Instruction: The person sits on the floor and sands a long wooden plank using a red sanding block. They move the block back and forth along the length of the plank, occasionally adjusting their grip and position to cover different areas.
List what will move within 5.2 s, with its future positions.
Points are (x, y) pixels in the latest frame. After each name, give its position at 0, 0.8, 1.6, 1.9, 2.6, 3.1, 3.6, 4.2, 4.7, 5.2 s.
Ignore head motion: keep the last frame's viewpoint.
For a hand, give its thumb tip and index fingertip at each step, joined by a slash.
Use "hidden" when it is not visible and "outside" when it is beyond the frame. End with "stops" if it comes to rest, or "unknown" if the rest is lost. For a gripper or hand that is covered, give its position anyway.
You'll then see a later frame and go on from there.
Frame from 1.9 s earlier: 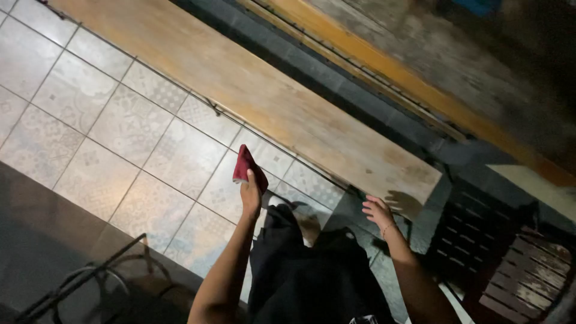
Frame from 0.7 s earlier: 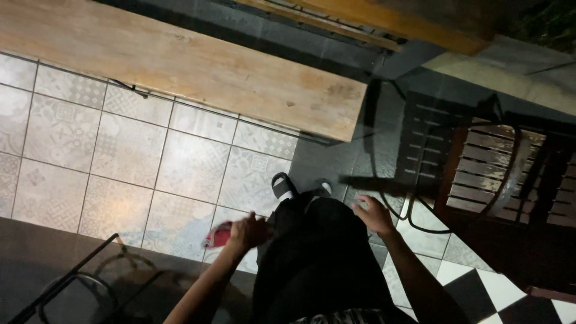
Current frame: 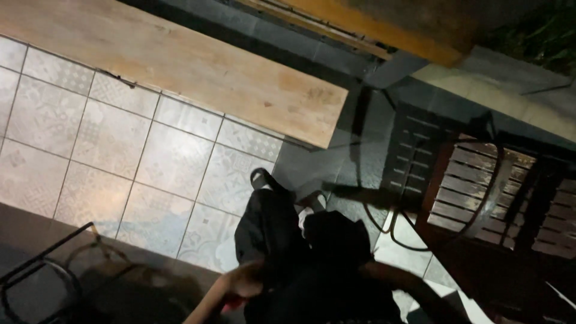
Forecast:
folded red cloth: (232, 302) (278, 84) (304, 105) (269, 85) (295, 101) (256, 101) (220, 86) (238, 73) (295, 112) (286, 94)
left hand: (267, 288)/(271, 269) (288, 102)/(287, 91) (315, 121)/(319, 104) (292, 88)/(286, 76) (307, 115)/(307, 100) (277, 109)/(275, 95) (245, 85)/(240, 72) (258, 82)/(259, 68) (301, 127)/(310, 115) (300, 109)/(302, 93)
right hand: (355, 275)/(363, 279) (327, 94)/(333, 85) (334, 95)/(336, 85) (337, 95)/(337, 85) (340, 91)/(340, 84) (338, 89)/(343, 83) (339, 97)/(346, 88) (338, 99)/(346, 91) (341, 99)/(348, 91) (344, 98)/(350, 89)

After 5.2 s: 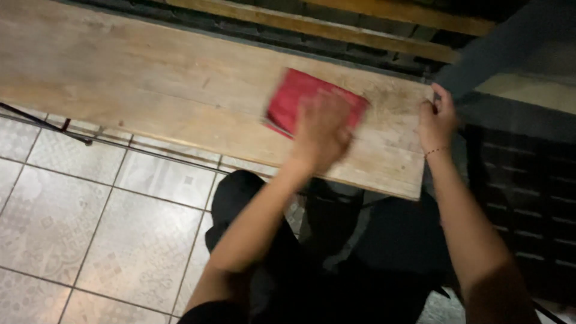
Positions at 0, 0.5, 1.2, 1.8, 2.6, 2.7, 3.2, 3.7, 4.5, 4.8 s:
folded red cloth: (315, 108) (245, 103) (232, 104) (247, 97) (338, 152) (334, 158) (288, 161) (191, 129) (336, 167) (226, 138)
left hand: (346, 130)/(346, 102) (283, 100)/(271, 80) (273, 101)/(262, 79) (291, 97)/(278, 74) (358, 165)/(356, 146) (362, 173)/(356, 147) (309, 163)/(301, 139) (217, 125)/(197, 106) (361, 186)/(354, 157) (257, 140)/(237, 122)
right hand: (424, 101)/(434, 85) (449, 230)/(447, 232) (457, 245)/(441, 236) (420, 163)/(427, 145) (396, 140)/(401, 116) (396, 140)/(400, 117) (396, 140)/(398, 123) (398, 142)/(398, 126) (390, 143)/(390, 126) (388, 145)/(391, 128)

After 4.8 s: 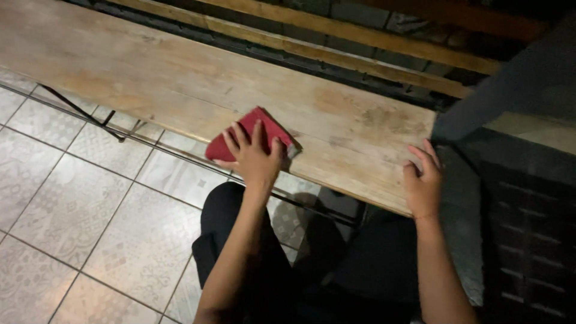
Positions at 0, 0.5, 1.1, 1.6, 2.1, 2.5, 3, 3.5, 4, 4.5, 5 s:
folded red cloth: (253, 140) (379, 155) (387, 104) (366, 95) (347, 96) (242, 115) (269, 127) (219, 123) (218, 127) (250, 132) (300, 139)
left hand: (281, 144)/(264, 126) (333, 139)/(334, 120) (206, 141)/(201, 128) (172, 98)/(178, 86) (180, 97)/(182, 85) (182, 98)/(185, 87) (180, 96)/(182, 86) (174, 96)/(178, 83) (169, 102)/(173, 83) stops
right hand: (407, 163)/(411, 147) (362, 173)/(358, 147) (353, 126)/(348, 101) (329, 101)/(336, 77) (318, 101)/(326, 84) (223, 129)/(221, 107) (252, 147)/(247, 135) (214, 142)/(196, 125) (215, 142)/(185, 124) (242, 158)/(219, 133) (291, 156)/(275, 143)

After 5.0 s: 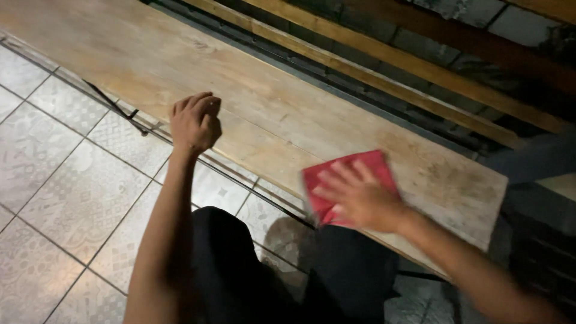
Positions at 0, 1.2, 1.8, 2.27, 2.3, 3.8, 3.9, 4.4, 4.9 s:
folded red cloth: (351, 189) (415, 148) (332, 146) (315, 110) (287, 116) (376, 142) (318, 126) (348, 108) (331, 115)
left hand: (210, 118)/(218, 101) (213, 120)/(216, 100) (178, 105)/(177, 87) (180, 121)/(176, 94) (179, 122)/(175, 94) (172, 122)/(175, 100) (176, 127)/(178, 102) (183, 132)/(180, 103) (185, 132)/(183, 103)
right hand: (338, 206)/(322, 187) (388, 163)/(387, 133) (306, 156)/(313, 132) (278, 114)/(294, 95) (259, 127)/(269, 105) (345, 130)/(361, 116) (292, 129)/(300, 112) (319, 88)/(341, 81) (298, 118)/(314, 98)

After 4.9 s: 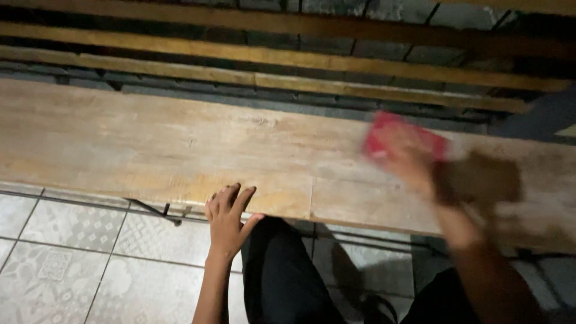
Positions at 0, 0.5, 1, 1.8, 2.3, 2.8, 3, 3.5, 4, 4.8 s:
folded red cloth: (405, 144) (364, 177) (348, 192) (322, 126) (305, 130) (332, 116) (314, 183) (390, 142) (435, 142) (238, 112)
left hand: (264, 213)/(252, 185) (265, 211)/(246, 182) (266, 209)/(248, 183) (259, 209)/(239, 183) (258, 212)/(235, 186) (259, 212)/(237, 184) (259, 212)/(239, 183) (245, 204)/(233, 191) (214, 180)/(207, 160) (201, 175)/(199, 157)
right hand: (372, 157)/(375, 132) (345, 199)/(332, 174) (341, 224)/(317, 198) (308, 148)/(295, 128) (295, 154)/(272, 135) (323, 136)/(301, 115) (313, 205)/(284, 189) (357, 155)/(357, 135) (400, 149)/(410, 126) (208, 119)/(223, 106)

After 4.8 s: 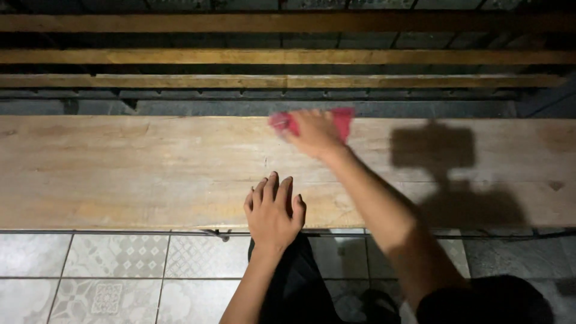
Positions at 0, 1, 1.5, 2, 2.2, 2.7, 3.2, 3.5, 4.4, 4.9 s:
folded red cloth: (312, 125) (456, 165) (411, 209) (479, 192) (476, 211) (360, 204) (447, 186) (320, 216) (372, 134) (381, 209)
left hand: (298, 198)/(289, 179) (296, 201)/(288, 185) (288, 201)/(282, 185) (283, 203)/(281, 192) (278, 206)/(278, 197) (235, 238)/(217, 234) (207, 289)/(215, 277) (217, 300)/(227, 289) (230, 296)/(237, 288) (389, 208)/(391, 185)
right hand: (283, 137)/(292, 120) (435, 201)/(412, 170) (401, 236)/(383, 207) (455, 213)/(454, 179) (456, 235)/(446, 201) (351, 230)/(332, 199) (408, 222)/(428, 173) (298, 238)/(284, 206) (352, 150)/(342, 134) (387, 192)/(381, 181)

